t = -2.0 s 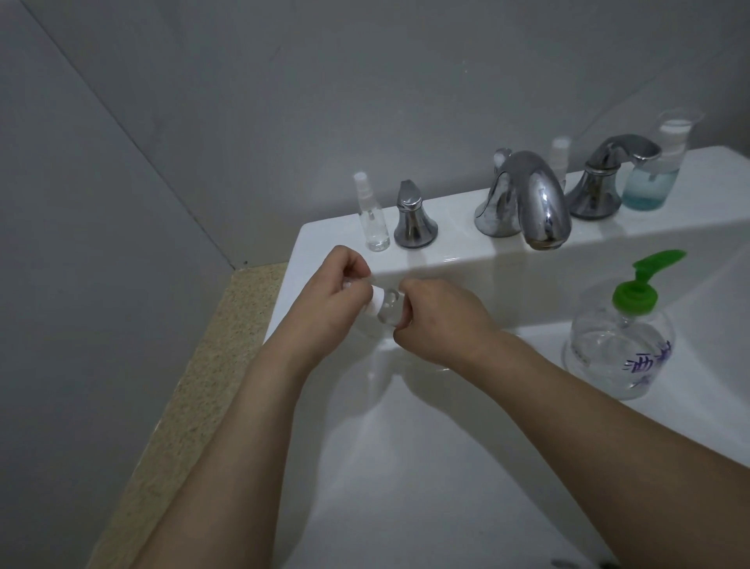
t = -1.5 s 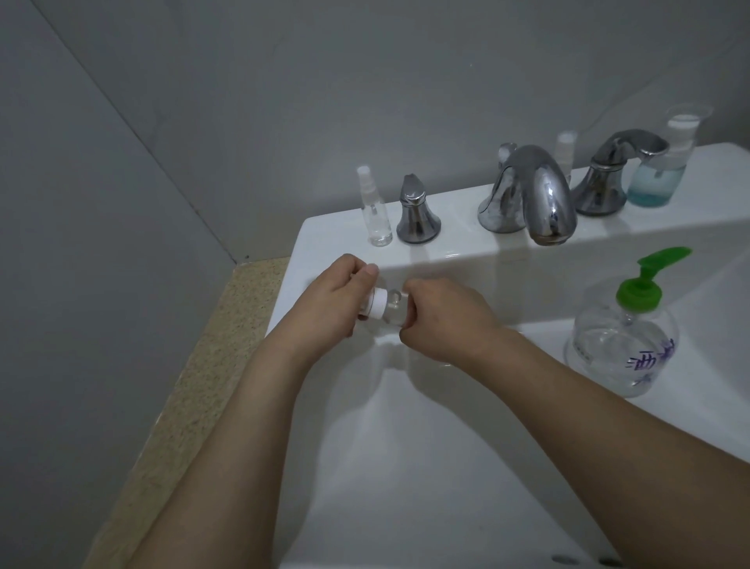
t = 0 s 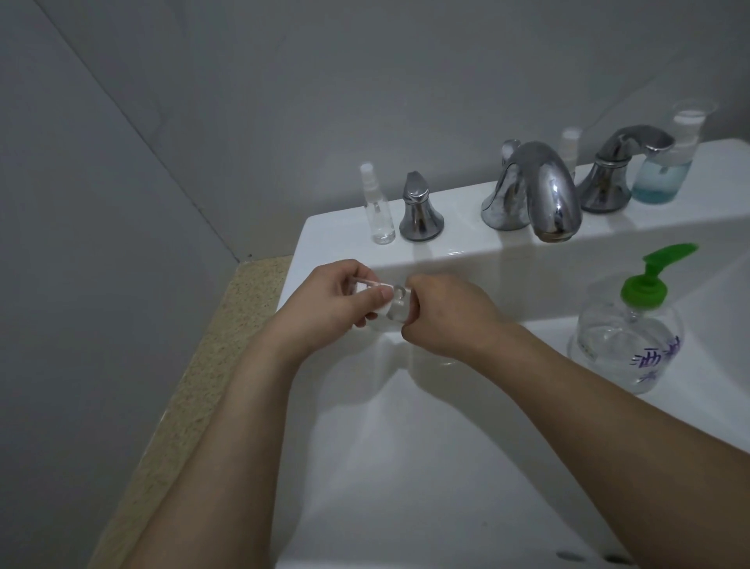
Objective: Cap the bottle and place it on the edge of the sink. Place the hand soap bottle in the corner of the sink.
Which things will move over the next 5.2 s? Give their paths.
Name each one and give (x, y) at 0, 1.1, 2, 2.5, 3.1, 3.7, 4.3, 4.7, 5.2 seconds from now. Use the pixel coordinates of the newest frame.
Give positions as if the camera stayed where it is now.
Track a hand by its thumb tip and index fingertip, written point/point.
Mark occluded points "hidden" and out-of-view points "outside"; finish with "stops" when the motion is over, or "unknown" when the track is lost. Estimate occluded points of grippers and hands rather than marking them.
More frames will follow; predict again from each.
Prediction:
tall clear bottle with white pump and clear cap: (401, 305) (402, 284) (337, 206) (340, 196) (338, 204) stops
round hand soap bottle with green pump: (628, 334) (628, 334) (628, 334) (628, 334) (628, 334) (628, 334) (661, 332) outside outside
left hand: (391, 289)/(379, 291) (392, 283)/(373, 271) (342, 187)/(320, 157) (367, 228)/(324, 183) (396, 291)/(340, 235) (649, 362)/(590, 303) (701, 350)/(611, 290) outside outside
right hand: (412, 317)/(414, 308) (408, 308)/(414, 297) (389, 298)/(389, 234) (395, 301)/(390, 244) (471, 345)/(474, 279) (697, 374)/(704, 304) (738, 338)/(702, 323) outside outside

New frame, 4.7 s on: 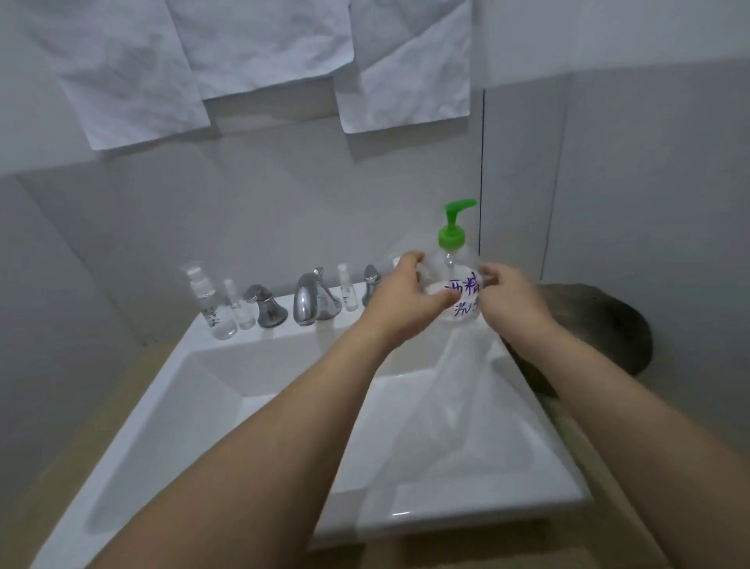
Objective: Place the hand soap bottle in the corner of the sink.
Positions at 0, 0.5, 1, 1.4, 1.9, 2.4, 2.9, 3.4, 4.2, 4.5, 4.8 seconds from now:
round hand soap bottle with green pump: (452, 282) (460, 268) (448, 266) (442, 264) (444, 257) stops
small slim clear spray bottle: (348, 289) (348, 289) (348, 289) (348, 289) (348, 289) (348, 289) (348, 290) (344, 272) (524, 280) (552, 312) (549, 320)
short pump bottle of blue liquid: (400, 279) (400, 279) (400, 279) (400, 279) (400, 279) (400, 279) (400, 281) (397, 272) (581, 283) (592, 315) (582, 325)
left hand: (459, 291)/(424, 252) (471, 269)/(434, 256) (457, 276)/(437, 281) (442, 282)/(441, 283) (432, 301)/(428, 295) (349, 253)/(355, 247) (336, 271)/(348, 265) (329, 247)/(341, 245) (508, 246)/(511, 248) (539, 286)/(543, 281) (537, 301)/(544, 296)
right hand: (485, 295)/(468, 281) (483, 270)/(471, 263) (475, 272)/(461, 264) (467, 270)/(455, 253) (456, 273)/(455, 261) (403, 256)/(396, 232) (399, 259)/(391, 253) (402, 251)/(390, 240) (573, 259)/(563, 242) (587, 292)/(576, 284) (578, 305)/(570, 299)

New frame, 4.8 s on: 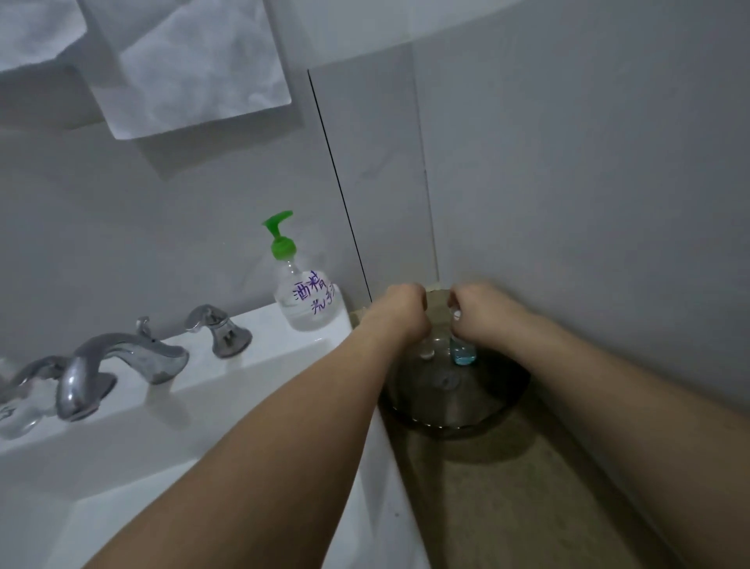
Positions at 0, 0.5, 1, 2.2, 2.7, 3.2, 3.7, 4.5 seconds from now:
tall clear bottle with white pump and clear cap: (9, 411) (9, 411) (9, 411) (8, 387) outside outside (232, 261) (399, 351)
small slim clear spray bottle: (32, 386) (32, 386) (32, 386) (37, 385) outside (0, 284) (303, 228) (446, 361)
short pump bottle of blue liquid: (463, 340) (463, 341) (447, 362) stops
left hand: (414, 318)/(424, 309) (417, 317)/(417, 289) (266, 282)/(278, 251) outside outside outside (191, 196)/(156, 202) (391, 315)/(380, 314)
right hand: (459, 315)/(452, 308) (457, 317)/(454, 292) (326, 286)/(333, 241) (13, 369)/(34, 359) outside outside (274, 195)/(308, 191) (442, 337)/(450, 340)

